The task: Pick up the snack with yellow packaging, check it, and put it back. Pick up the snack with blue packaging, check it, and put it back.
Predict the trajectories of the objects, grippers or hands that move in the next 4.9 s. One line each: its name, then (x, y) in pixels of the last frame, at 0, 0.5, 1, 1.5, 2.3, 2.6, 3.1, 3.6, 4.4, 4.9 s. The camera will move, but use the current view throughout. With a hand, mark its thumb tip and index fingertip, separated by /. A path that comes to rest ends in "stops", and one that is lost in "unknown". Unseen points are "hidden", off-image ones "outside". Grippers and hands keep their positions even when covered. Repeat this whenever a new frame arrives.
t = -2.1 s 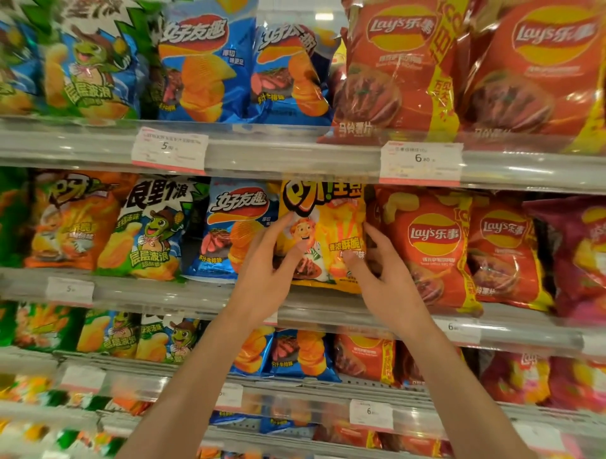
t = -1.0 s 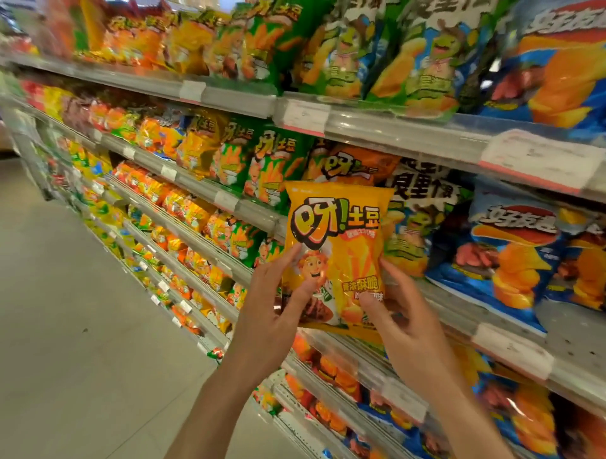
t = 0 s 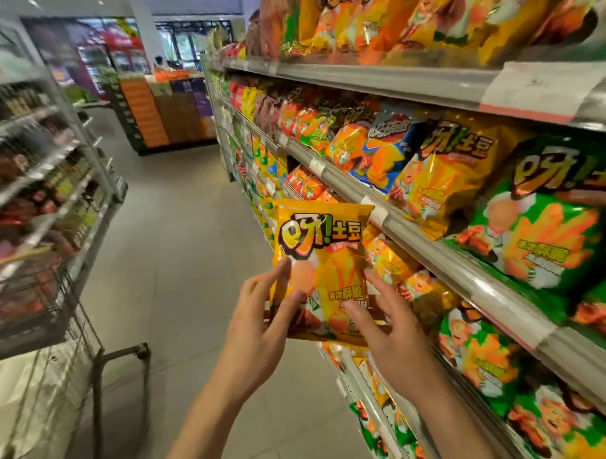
yellow potato stick snack bag: (322, 271) (294, 187) (330, 148) (323, 132) (294, 126) (317, 132) (379, 146) (367, 137) (367, 137) hidden
blue steak-flavor chip bag: (386, 150) (386, 150) (386, 150) (384, 141) (350, 130) (355, 144) (390, 185) (382, 182) (354, 236) outside
left hand: (296, 291)/(288, 256) (278, 198)/(275, 180) (311, 151)/(313, 133) (304, 137)/(309, 120) (277, 132)/(278, 116) (298, 136)/(303, 118) (360, 143)/(366, 127) (351, 147)/(357, 139) (332, 218)/(355, 208) outside
right hand: (352, 303)/(365, 266) (310, 207)/(326, 187) (329, 169)/(351, 153) (359, 138)/(407, 134) (332, 124)/(379, 111) (337, 138)/(389, 109) (362, 173)/(430, 166) (360, 178)/(410, 157) (350, 234)/(387, 232) outside

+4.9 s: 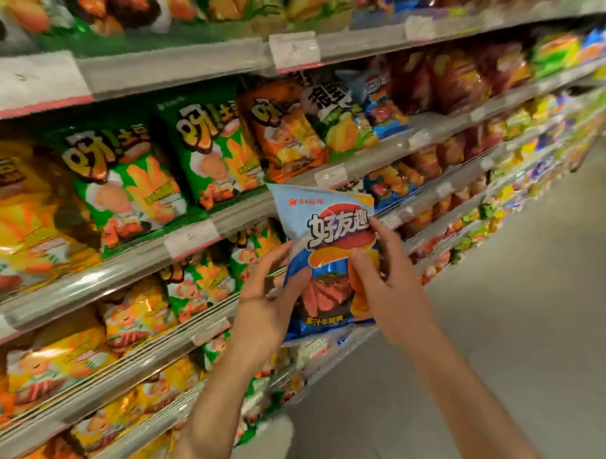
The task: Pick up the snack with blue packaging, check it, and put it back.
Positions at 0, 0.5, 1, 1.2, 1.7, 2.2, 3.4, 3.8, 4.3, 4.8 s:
blue steak-flavor chip bag: (329, 261) (476, 183) (489, 121) (460, 112) (415, 96) (409, 102) (403, 102) stops
left hand: (306, 274)/(300, 247) (478, 169)/(458, 157) (482, 113)/(474, 103) (463, 101)/(452, 93) (430, 85)/(412, 78) (397, 104)/(380, 88) (404, 104)/(384, 87) (409, 113)/(392, 100) (427, 154)/(408, 145) (420, 191)/(406, 181)
right hand: (356, 248)/(367, 214) (514, 163)/(524, 144) (519, 99)/(525, 83) (491, 87)/(490, 76) (441, 72)/(437, 59) (422, 92)/(414, 77) (415, 97)/(410, 79) (427, 99)/(421, 83) (448, 150)/(433, 139) (444, 177)/(421, 178)

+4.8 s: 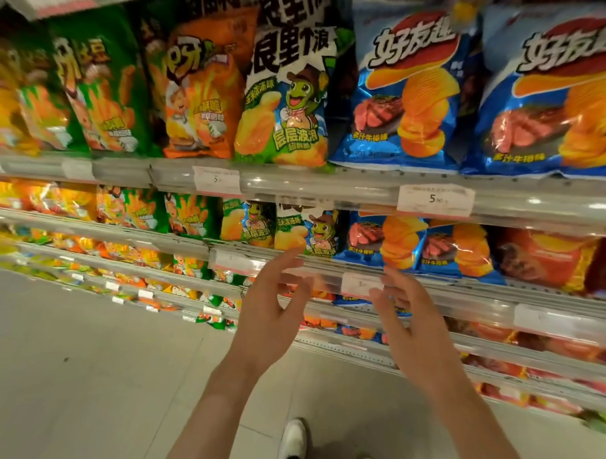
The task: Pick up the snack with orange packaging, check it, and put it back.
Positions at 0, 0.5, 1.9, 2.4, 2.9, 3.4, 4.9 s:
orange potato stick snack bag: (203, 90) (203, 90) (187, 81) (142, 105) (142, 165) outside outside
left hand: (307, 280)/(303, 249) (205, 246)/(209, 221) (163, 76)/(137, 25) (97, 101)/(100, 75) (100, 178)/(121, 159) outside outside
right hand: (378, 294)/(382, 263) (262, 265)/(284, 248) (188, 89)/(215, 80) (153, 110)/(189, 78) (158, 193)/(189, 161) outside/(27, 197) outside

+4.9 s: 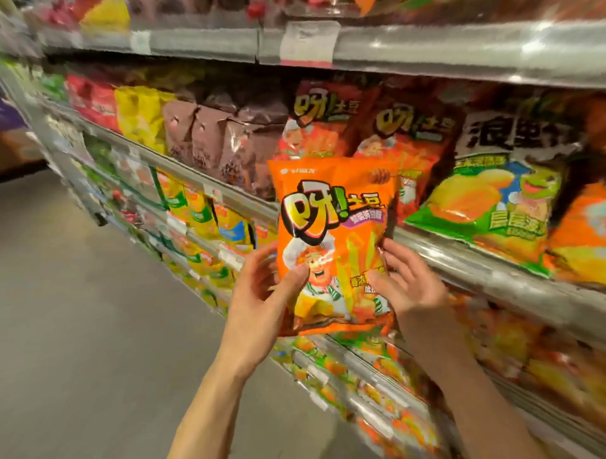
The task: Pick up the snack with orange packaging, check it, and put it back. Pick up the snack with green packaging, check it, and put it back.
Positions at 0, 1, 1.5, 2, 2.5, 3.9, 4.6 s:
orange potato stick snack bag: (335, 246) (390, 177) (358, 164) (341, 161) (422, 166) (489, 147) (489, 147)
green and white corn snack bag: (502, 185) (502, 185) (490, 179) (476, 176) (597, 215) (593, 246) (440, 278)
left hand: (309, 269)/(287, 248) (366, 193)/(359, 173) (341, 170)/(333, 153) (315, 173)/(312, 159) (402, 162)/(387, 148) (522, 228)/(526, 190) (403, 270)/(408, 231)
right hand: (365, 278)/(377, 243) (493, 193)/(555, 201) (478, 171)/(559, 177) (493, 173)/(532, 163) outside outside (474, 300)/(492, 295)

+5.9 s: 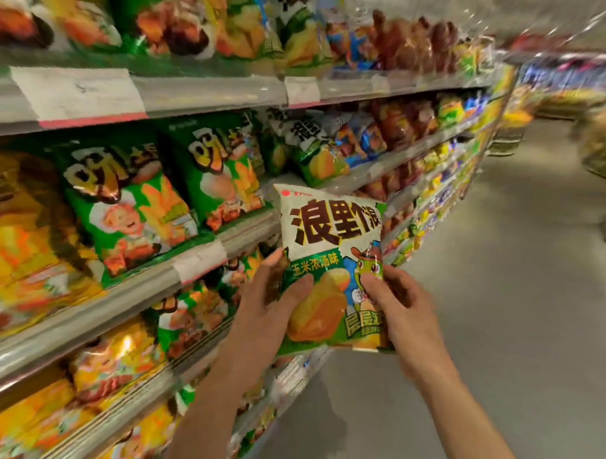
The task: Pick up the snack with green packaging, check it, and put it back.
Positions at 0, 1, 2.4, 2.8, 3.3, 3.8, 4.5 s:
green and white corn snack bag: (333, 271) (317, 155) (290, 159) (290, 157) (287, 158) (283, 161) (283, 161)
left hand: (309, 272)/(294, 246) (318, 155)/(289, 145) (281, 145)/(262, 122) (285, 145)/(257, 130) (294, 146)/(264, 129) (289, 148)/(258, 137) (294, 152)/(275, 133)
right hand: (364, 279)/(363, 269) (333, 150)/(325, 150) (296, 136)/(284, 140) (300, 133)/(291, 124) (309, 151)/(314, 126) stops

